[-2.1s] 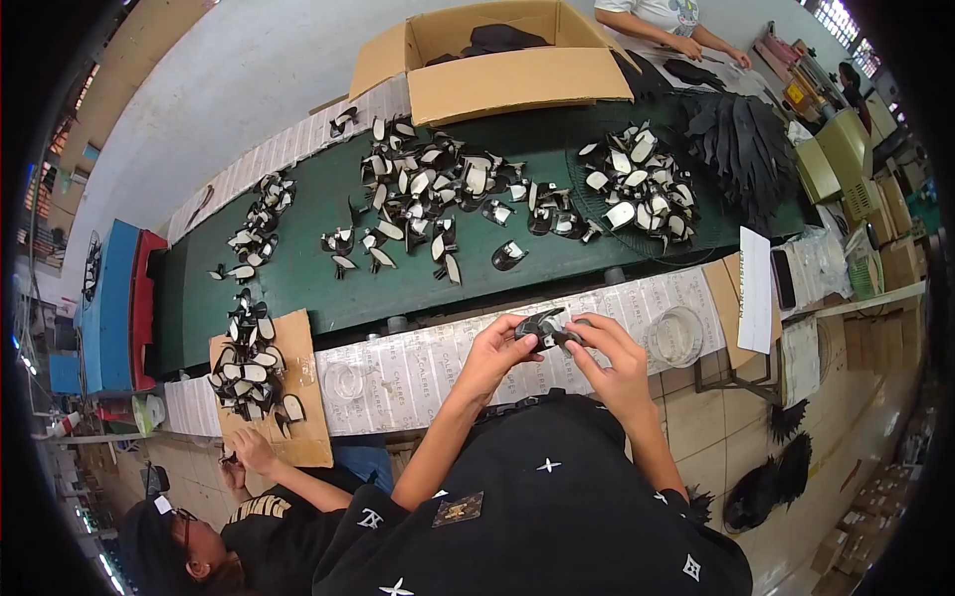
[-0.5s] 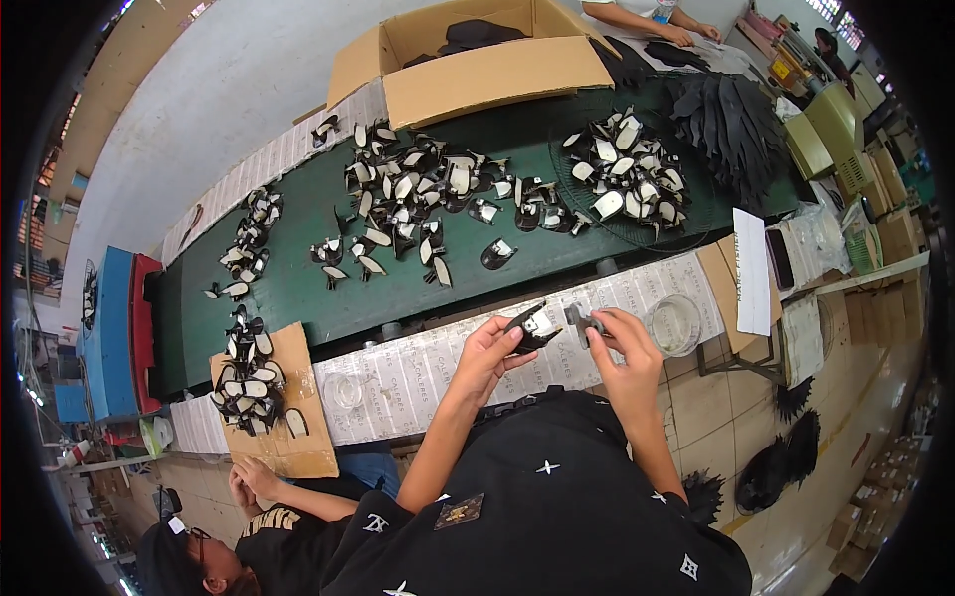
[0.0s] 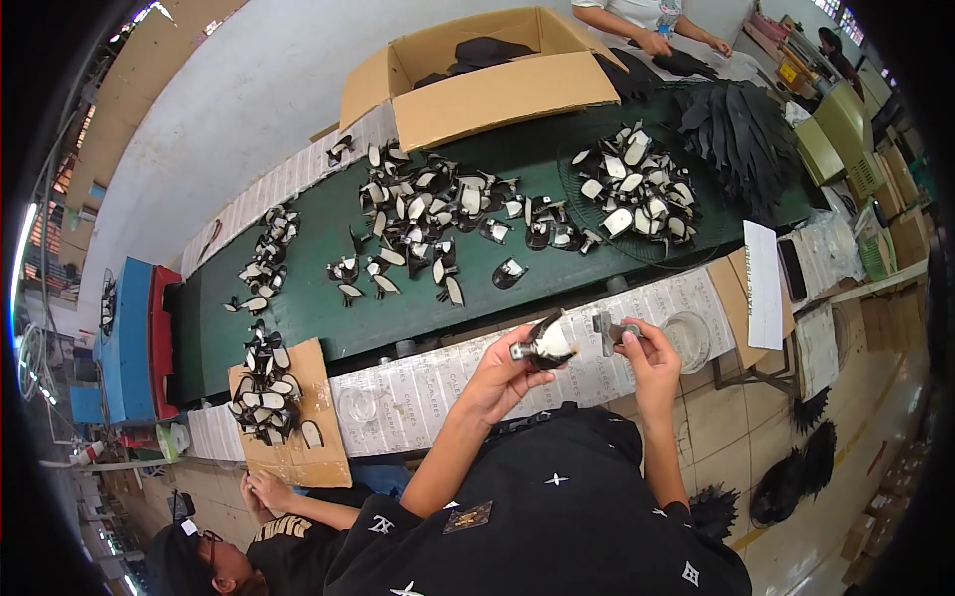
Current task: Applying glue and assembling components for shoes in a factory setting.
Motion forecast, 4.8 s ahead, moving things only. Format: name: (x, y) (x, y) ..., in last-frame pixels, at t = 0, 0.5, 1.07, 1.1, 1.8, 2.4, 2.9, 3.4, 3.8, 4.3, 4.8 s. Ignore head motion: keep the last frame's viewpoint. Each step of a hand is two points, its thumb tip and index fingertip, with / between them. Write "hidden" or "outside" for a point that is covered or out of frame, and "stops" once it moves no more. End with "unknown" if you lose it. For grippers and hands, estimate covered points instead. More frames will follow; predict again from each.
small grey hand tool: (609, 331) (652, 323) (680, 317) (681, 318) (629, 326) (592, 331) (572, 339) (565, 359) (583, 349) (566, 343) (591, 335)
black and white shoe heel: (548, 343) (612, 253) hidden hidden hidden hidden hidden hidden hidden hidden hidden
black and white shoe heel: (439, 270) (439, 270) (448, 281) (449, 281) (461, 296) (502, 351) (537, 332) (545, 344) stops
left hand: (529, 351)/(543, 326) (587, 258)/(601, 240) (444, 275)/(423, 249) (443, 277)/(428, 252) (445, 276)/(465, 283) (493, 334)/(496, 345) (516, 337)/(526, 330) (536, 352)/(541, 342) (533, 351)/(536, 343) (539, 350)/(539, 342) (531, 346)/(534, 340)
right hand: (627, 336)/(627, 321) (672, 329)/(669, 316) (693, 330)/(692, 317) (691, 330)/(689, 317) (645, 333)/(641, 319) (611, 329)/(608, 318) (588, 345)/(589, 325) (579, 367)/(581, 348) (602, 352)/(598, 335) (579, 355)/(579, 335) (605, 342)/(607, 324)

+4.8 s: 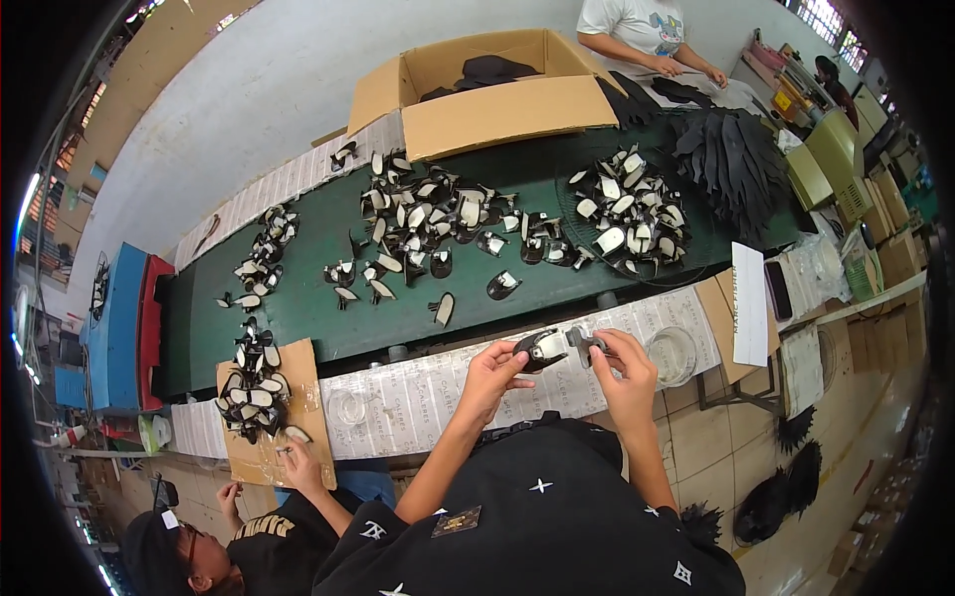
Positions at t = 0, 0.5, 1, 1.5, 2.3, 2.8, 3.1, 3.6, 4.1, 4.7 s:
small grey hand tool: (583, 344) (561, 355) (594, 336) (575, 344) (582, 348) (574, 362) (571, 351) (572, 350) (577, 341) (559, 344)
black and white shoe heel: (543, 349) (533, 347) (542, 348) (589, 403) (553, 411) (627, 280) hidden hidden hidden hidden
black and white shoe heel: (443, 308) (443, 308) (443, 308) (443, 308) (443, 308) (443, 308) (449, 299) (458, 286) (468, 300) (504, 356)
left hand: (524, 355)/(527, 349) (523, 352)/(526, 349) (517, 350)/(525, 351) (550, 384)/(567, 383) (542, 400)/(568, 390) (592, 283)/(608, 285) (510, 253)/(501, 239) (452, 292)/(452, 283) (470, 299)/(468, 291) (492, 349)/(500, 348)
right hand: (597, 352)/(599, 334) (574, 362)/(575, 344) (608, 343)/(610, 328) (591, 345)/(587, 336) (598, 347)/(592, 338) (584, 354)/(580, 344) (586, 353)/(581, 343) (587, 351)/(581, 342) (591, 344)/(586, 335) (578, 339)/(573, 330)

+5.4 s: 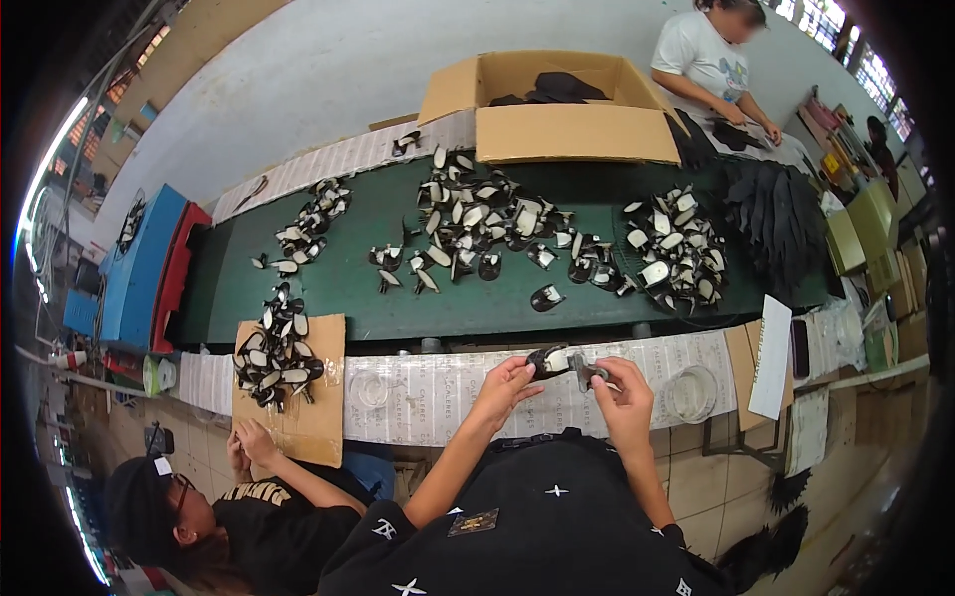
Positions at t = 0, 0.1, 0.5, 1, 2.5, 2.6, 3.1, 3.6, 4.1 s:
small grey hand tool: (586, 372) (587, 373) (592, 364) (600, 371) (597, 372) (598, 373) (610, 367) (607, 373) (639, 350)
black and white shoe heel: (549, 362) (554, 355) (572, 353) (572, 351) (577, 355) (576, 356) (578, 356) (584, 360) (592, 355)
left hand: (532, 368)/(535, 365) (538, 362)/(542, 358) (556, 359)/(561, 352) (552, 357)/(558, 352) (554, 362)/(558, 359) (554, 362)/(558, 359) (553, 360)/(555, 361) (558, 363)/(561, 363) (565, 363)/(569, 356)
right hand: (598, 380)/(601, 363) (598, 383)/(602, 364) (600, 380)/(605, 361) (615, 375)/(613, 358) (606, 382)/(611, 361) (606, 382)/(611, 361) (621, 380)/(628, 361) (620, 380)/(625, 361) (658, 356)/(652, 343)

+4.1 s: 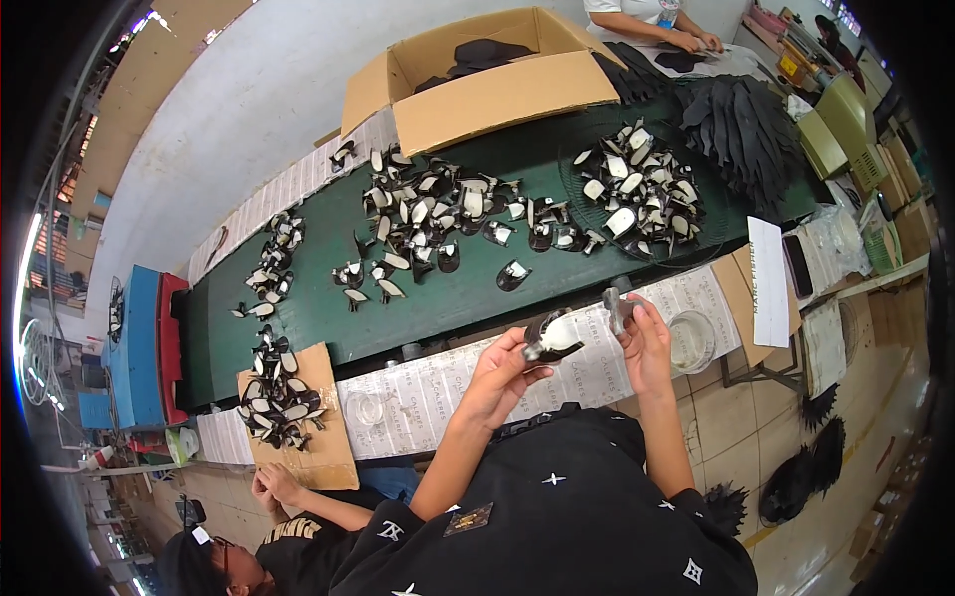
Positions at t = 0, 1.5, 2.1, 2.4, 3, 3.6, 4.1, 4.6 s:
small grey hand tool: (616, 310) (596, 328) (598, 321) (581, 345) (582, 364) (584, 350) (582, 341) (602, 343)
black and white shoe heel: (512, 276) (510, 262) (525, 320) (539, 338) (553, 353) stops
left hand: (531, 347)/(536, 338) (504, 273)/(498, 263) (517, 333)/(513, 307) (530, 346)/(528, 318) (551, 361)/(553, 331) (546, 358)/(548, 329) stops
right hand: (639, 312)/(629, 299) (612, 330)/(605, 322) (614, 326)/(609, 316) (596, 355)/(600, 334) (594, 375)/(599, 351) (601, 359)/(602, 339) (594, 358)/(597, 337) (618, 351)/(623, 330)

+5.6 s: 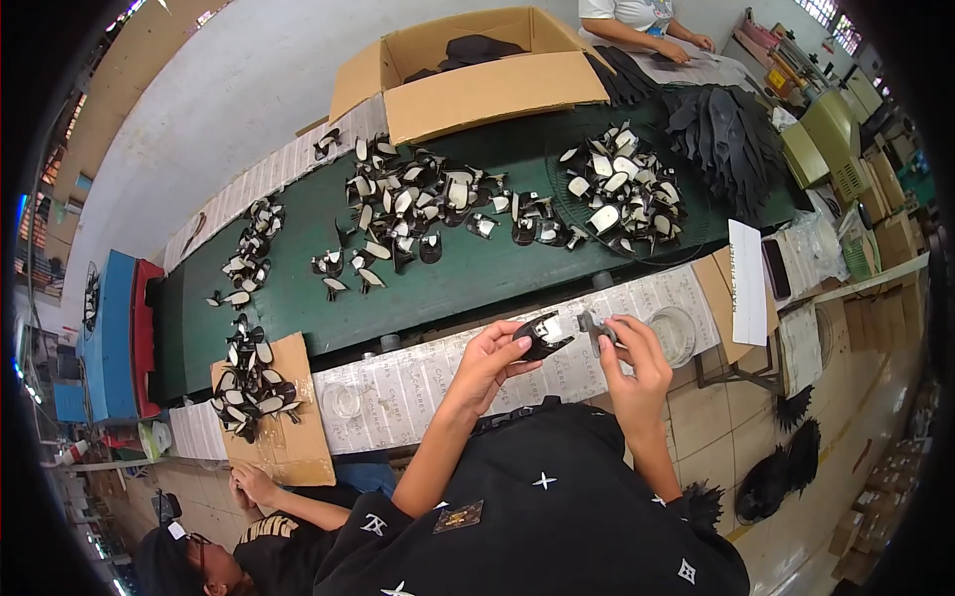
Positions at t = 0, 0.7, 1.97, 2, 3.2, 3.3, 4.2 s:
small grey hand tool: (594, 329) (568, 346) (581, 323) stops
black and white shoe heel: (542, 335) (545, 341) (600, 396) (602, 397) (619, 325) (623, 244) hidden
black and white shoe heel: (524, 229) (524, 229) (524, 229) (524, 229) (524, 229) (524, 229) (511, 252)
left hand: (524, 340)/(529, 327) (533, 347)/(535, 331) (560, 392)/(585, 366) (561, 395)/(587, 369) (594, 319)/(606, 305) (603, 250)/(611, 243) (511, 261)/(509, 248)
right hand: (608, 342)/(612, 321) (582, 353)/(584, 331) (596, 326)/(591, 315) stops

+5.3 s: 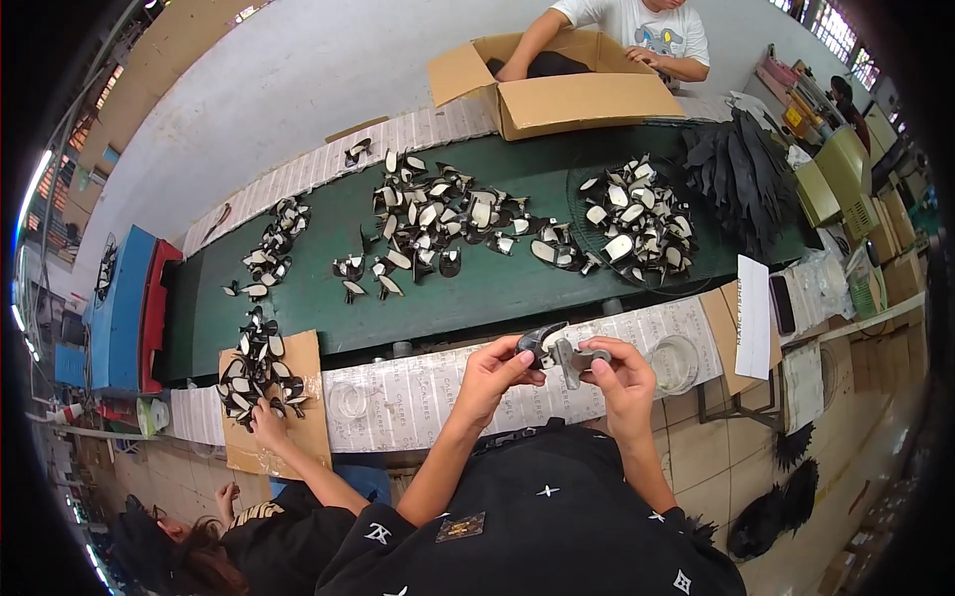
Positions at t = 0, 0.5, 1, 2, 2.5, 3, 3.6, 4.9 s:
small grey hand tool: (575, 361) (579, 359) (589, 342) (572, 355) (594, 343) (586, 347) (591, 336) (592, 355)
black and white shoe heel: (542, 346) (549, 349) (555, 347) (541, 345) (548, 343) (552, 344) (557, 349) (603, 239)
left hand: (526, 355)/(535, 343) (537, 360)/(543, 345) (539, 360)/(544, 343) (527, 346)/(533, 352) (524, 343)/(530, 350) (533, 353)/(533, 353) (540, 359)/(538, 356) (569, 253)/(576, 245)
right hand: (595, 364)/(592, 345) (591, 370)/(595, 349) (597, 361)/(605, 339) (586, 364)/(590, 342) (607, 355)/(613, 335) (600, 358)/(605, 335) (600, 353)/(605, 334) (608, 352)/(601, 346)

